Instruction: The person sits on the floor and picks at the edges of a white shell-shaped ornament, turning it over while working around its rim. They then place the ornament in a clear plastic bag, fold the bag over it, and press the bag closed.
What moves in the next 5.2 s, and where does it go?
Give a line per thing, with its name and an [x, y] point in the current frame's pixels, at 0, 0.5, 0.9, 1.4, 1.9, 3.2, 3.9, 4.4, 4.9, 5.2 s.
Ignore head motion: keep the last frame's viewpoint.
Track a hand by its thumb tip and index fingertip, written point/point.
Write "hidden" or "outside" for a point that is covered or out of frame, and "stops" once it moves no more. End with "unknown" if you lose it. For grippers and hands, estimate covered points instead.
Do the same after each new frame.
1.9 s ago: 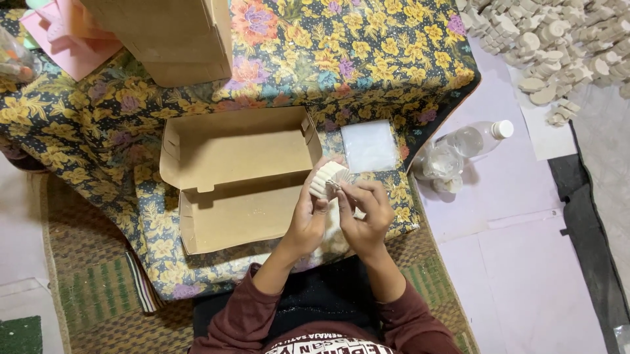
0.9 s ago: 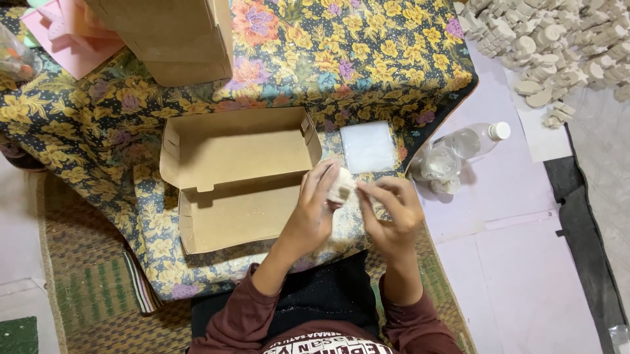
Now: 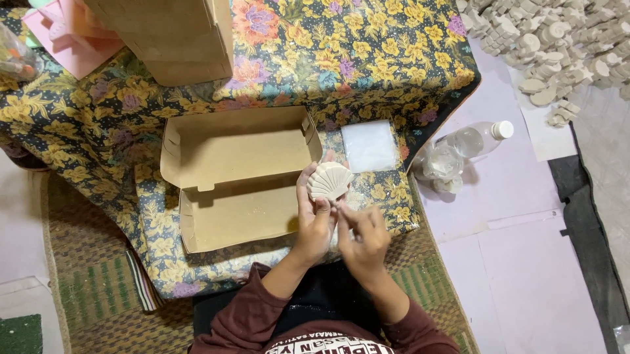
small white scraping stick: [335, 204] [351, 186] [352, 183] [333, 203] [346, 190] [341, 191] [347, 173] [372, 168] [348, 186] [376, 172]
left hand: [319, 200]/[309, 168] [330, 196]/[317, 173] [316, 189]/[319, 159] [309, 185]/[315, 159] [306, 184]/[315, 158] [313, 190]/[323, 166] [314, 187]/[324, 163] [306, 182]/[321, 160] [310, 190]/[315, 163] [307, 184]/[324, 165]
right hand: [343, 212]/[342, 210] [358, 197]/[357, 192] [358, 195]/[356, 194] [337, 207]/[335, 206] [352, 197]/[349, 197] [342, 196]/[339, 197] [351, 183]/[347, 181] [376, 176]/[375, 177] [353, 195]/[350, 197] [377, 177]/[377, 175]

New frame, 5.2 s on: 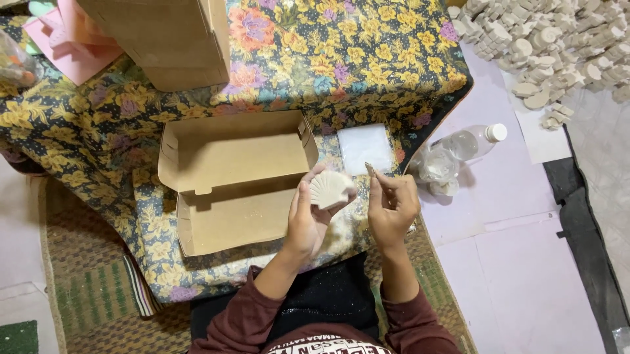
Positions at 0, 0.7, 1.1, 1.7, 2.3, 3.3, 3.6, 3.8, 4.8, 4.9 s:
white shell-shaped ornament: [331, 189] [333, 189] [331, 186] [333, 188] [333, 181] [340, 198] hidden hidden hidden [355, 204]
small white scraping stick: [370, 170] [345, 193] [336, 190] [361, 175] hidden [359, 185] stops
clear plastic bag: [365, 149] [365, 149] [365, 149] [365, 149] [365, 149] [365, 149] [365, 149] [352, 140] [374, 172] [349, 164]
left hand: [304, 184]/[321, 165] [319, 182]/[335, 171] [317, 180]/[332, 173] [320, 182]/[336, 176] [318, 184]/[326, 162] [324, 193]/[316, 173] [339, 212]/[334, 191] [346, 216]/[343, 197] [291, 175]/[306, 156] [279, 176]/[287, 157]
right hand: [374, 177]/[373, 175] [360, 197]/[355, 195] [350, 198]/[346, 195] [369, 182]/[366, 182] [353, 189]/[349, 182] [320, 216]/[333, 188] [342, 171]/[344, 145] [341, 158]/[347, 153] [361, 194]/[367, 178] [360, 197]/[382, 162]

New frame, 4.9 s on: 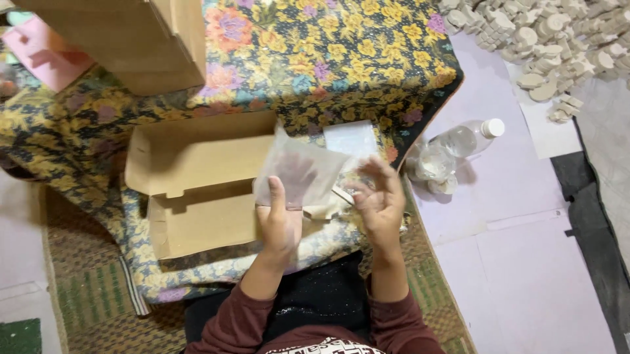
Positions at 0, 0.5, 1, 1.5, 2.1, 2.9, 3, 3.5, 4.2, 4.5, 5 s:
white shell-shaped ornament: [320, 211] [320, 211] [320, 211] [320, 211] [320, 211] hidden hidden hidden [332, 202] [338, 190] [351, 190]
clear plastic bag: [300, 172] [299, 179] [287, 183] [297, 184] [286, 187] [309, 170] [300, 172] [277, 175] [279, 174] [280, 174] [276, 181]
left hand: [272, 178]/[278, 159] [324, 191]/[307, 171] [325, 189]/[294, 164] [332, 193]/[306, 170] [335, 187]/[300, 163] [326, 183]/[309, 170] [311, 175]/[307, 170] [301, 173]/[298, 178] [277, 170]/[269, 161] [278, 169]/[272, 160] [295, 171]/[289, 164]
right hand: [353, 194]/[374, 156] [350, 182]/[353, 190] [362, 184]/[365, 169] [361, 176]/[363, 171] [353, 179]/[356, 183] [340, 194]/[351, 160] [340, 197]/[352, 162] [338, 192]/[346, 171] [340, 218]/[336, 192] [337, 202]/[338, 185] [364, 202]/[379, 178]

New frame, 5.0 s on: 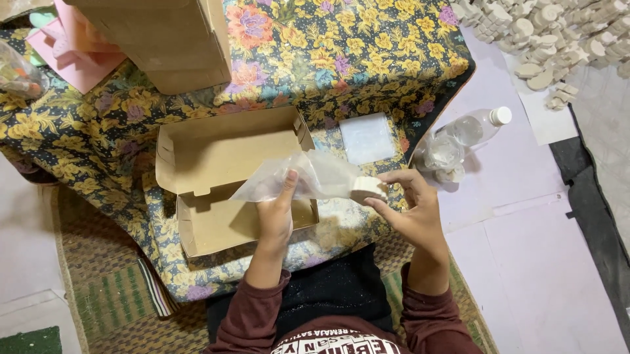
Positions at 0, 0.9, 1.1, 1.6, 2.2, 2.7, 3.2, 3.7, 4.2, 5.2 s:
white shell-shaped ornament: [368, 189] [359, 184] [352, 189] [358, 183] [333, 178] [337, 176] [352, 168] [348, 181] [327, 186] [346, 176]
clear plastic bag: [300, 178] [323, 180] [315, 176] [320, 177] [309, 178] [307, 180] [329, 177] [343, 199] [329, 191] [348, 184]
left hand: [300, 171]/[294, 164] [288, 181]/[302, 172] [302, 189]/[313, 171] [304, 184]/[328, 167] [327, 190]/[316, 168] [334, 193]/[323, 175] [318, 196]/[323, 183] [309, 188]/[337, 164] [313, 177]/[317, 177] [329, 174]/[345, 189]
right hand: [368, 203]/[383, 179] [366, 191]/[387, 189] [360, 196]/[380, 194] [363, 180]/[381, 185] [366, 173]/[381, 174] [350, 178]/[340, 190] [382, 147]/[373, 159] [381, 127]/[370, 137] [341, 169]/[337, 165] [359, 151]/[358, 154]

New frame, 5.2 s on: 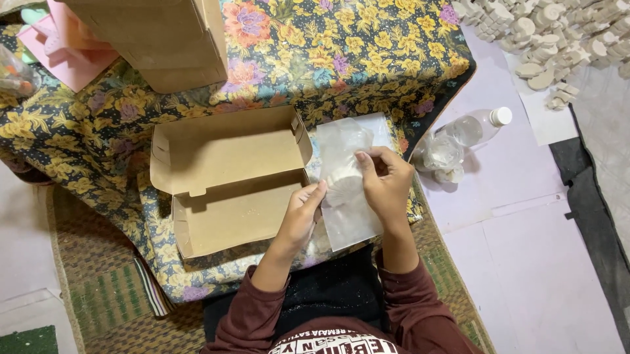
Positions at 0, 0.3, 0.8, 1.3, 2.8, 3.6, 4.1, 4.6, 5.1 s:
white shell-shaped ornament: [345, 177] [332, 193] [333, 203] [335, 181] [316, 179] [314, 186] [328, 188] [335, 173] [320, 170]
clear plastic bag: [346, 185] [331, 186] [332, 188] [352, 155] [353, 172] [348, 186] [353, 188] [354, 186] [340, 188]
left hand: [328, 174]/[343, 190] [315, 177]/[327, 196] [324, 173]/[330, 185] [319, 184]/[319, 161] [333, 194]/[327, 184] [307, 182]/[314, 168] [305, 174]/[322, 174] [335, 200]/[331, 191] [317, 186]/[323, 177]
right hand: [358, 151]/[357, 155] [350, 167]/[343, 166] [350, 170]/[349, 173] [349, 171]/[347, 171] [384, 172]/[379, 168] [404, 183]/[420, 160] [402, 179]/[416, 144] [402, 190]/[402, 164] [379, 215]/[359, 211]

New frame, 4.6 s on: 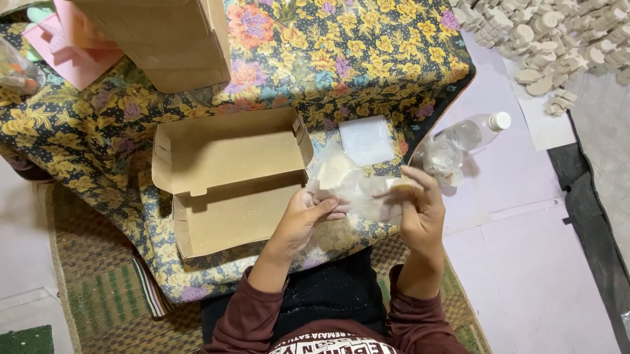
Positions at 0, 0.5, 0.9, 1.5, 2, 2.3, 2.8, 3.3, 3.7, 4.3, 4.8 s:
white shell-shaped ornament: [337, 174] [323, 171] [348, 187] [355, 187] [354, 196] [347, 200] [357, 189] [351, 195] [356, 195] [354, 197] [357, 173]
clear plastic bag: [356, 187] [342, 189] [354, 209] [341, 209] [339, 215] [337, 211] [347, 212] [340, 207] [339, 213] [331, 213] [325, 145]
left hand: [337, 200]/[333, 192] [319, 187]/[325, 178] [336, 214]/[340, 195] [334, 198]/[334, 176] [330, 188]/[333, 196] [330, 194]/[327, 205] [347, 210]/[337, 197] [339, 198]/[335, 195] [345, 207]/[343, 194] [323, 187]/[326, 207] [330, 198]/[324, 171]
right hand: [403, 191]/[404, 166] [380, 216]/[362, 211] [367, 194]/[356, 161] [347, 211]/[355, 169] [344, 212]/[347, 170] [332, 222]/[336, 175] [352, 196]/[367, 165] [370, 191]/[363, 179] [358, 179]/[363, 186] [343, 193]/[356, 162] [367, 171]/[375, 152]

